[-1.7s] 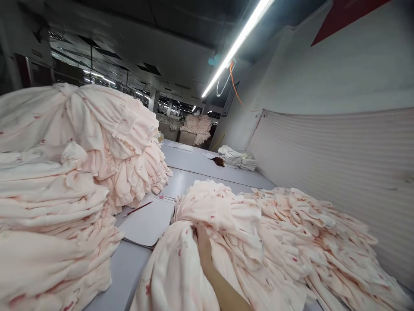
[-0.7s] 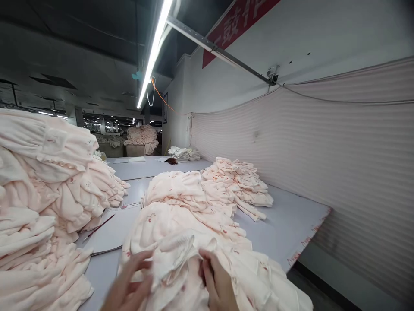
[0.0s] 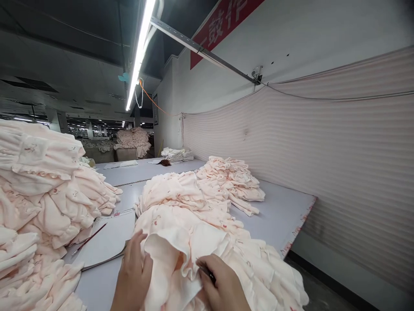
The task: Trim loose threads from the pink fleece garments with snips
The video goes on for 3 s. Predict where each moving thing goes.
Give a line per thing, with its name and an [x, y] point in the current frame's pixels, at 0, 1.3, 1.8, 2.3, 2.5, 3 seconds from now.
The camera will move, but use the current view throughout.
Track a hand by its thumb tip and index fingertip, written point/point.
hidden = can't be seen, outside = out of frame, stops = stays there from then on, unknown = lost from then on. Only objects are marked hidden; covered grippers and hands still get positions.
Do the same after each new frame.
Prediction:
black thread snips: [208, 273] hidden hidden [223, 256] [249, 254] [251, 249]
bundle of pink fleece garments: [188, 255] hidden hidden [204, 241] [205, 240] [214, 243]

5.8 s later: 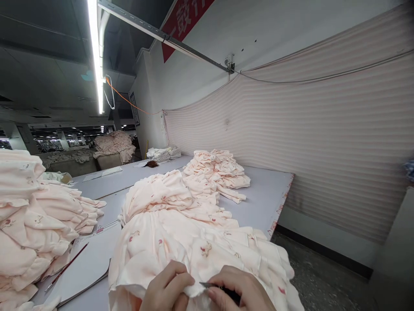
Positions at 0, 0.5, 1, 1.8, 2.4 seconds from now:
black thread snips: hidden hidden [215, 270] [230, 257] [265, 284]
bundle of pink fleece garments: [184, 255] [187, 251] [189, 251] [190, 258] [204, 257]
left hand: [176, 287]/[191, 289] [190, 268]/[190, 283] [191, 268]/[192, 274] [152, 232]/[150, 239] [203, 268]/[203, 275]

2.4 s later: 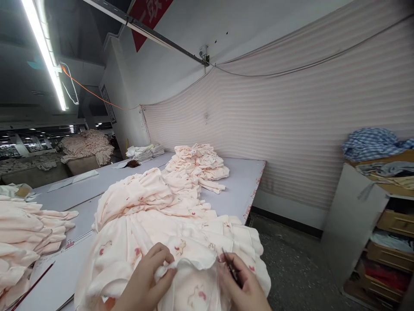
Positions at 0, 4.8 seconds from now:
black thread snips: [232, 269] [219, 252]
left hand: [173, 267]/[173, 274] [135, 221]/[137, 218]
right hand: [218, 263]/[217, 257] [214, 251]/[214, 249]

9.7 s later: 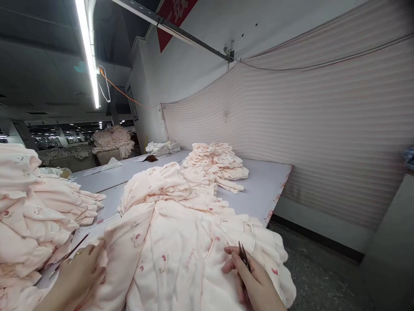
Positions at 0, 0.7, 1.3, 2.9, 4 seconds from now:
black thread snips: [244, 257] [210, 211] [230, 227] [258, 262] [258, 266]
bundle of pink fleece garments: [175, 252] [188, 232] [195, 220] [195, 257] [201, 237]
left hand: [98, 254]/[104, 241] [202, 215]/[200, 218] [219, 230]/[218, 230] [176, 205]/[173, 210] [241, 270]/[245, 270]
right hand: [233, 250]/[226, 262] [210, 214]/[206, 209] [221, 224]/[219, 230] [246, 258]/[243, 260] [246, 260]/[243, 273]

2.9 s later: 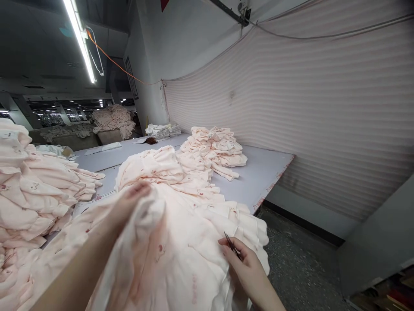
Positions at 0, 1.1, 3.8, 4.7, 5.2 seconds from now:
black thread snips: [234, 247] [232, 252] [247, 306] [220, 282] [210, 273]
bundle of pink fleece garments: [168, 242] [180, 222] [166, 249] [159, 273] [151, 273]
left hand: [155, 191]/[152, 197] [214, 255]/[219, 254] [123, 202]/[126, 211] [162, 238]/[157, 245] [139, 217]/[140, 221]
right hand: [223, 243]/[221, 244] [221, 247]/[217, 256] [230, 294]/[232, 298] unknown

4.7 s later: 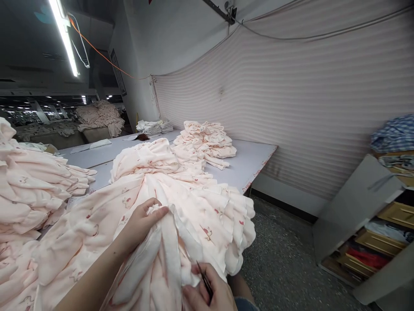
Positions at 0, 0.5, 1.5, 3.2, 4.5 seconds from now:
black thread snips: [216, 243] [206, 237] [208, 202] [215, 244] hidden
bundle of pink fleece garments: [165, 233] [156, 240] [164, 224] [144, 233] [156, 215]
left hand: [165, 206]/[161, 214] [143, 192]/[143, 198] [169, 269]/[183, 258] [47, 192]/[43, 191] [179, 245]/[180, 240]

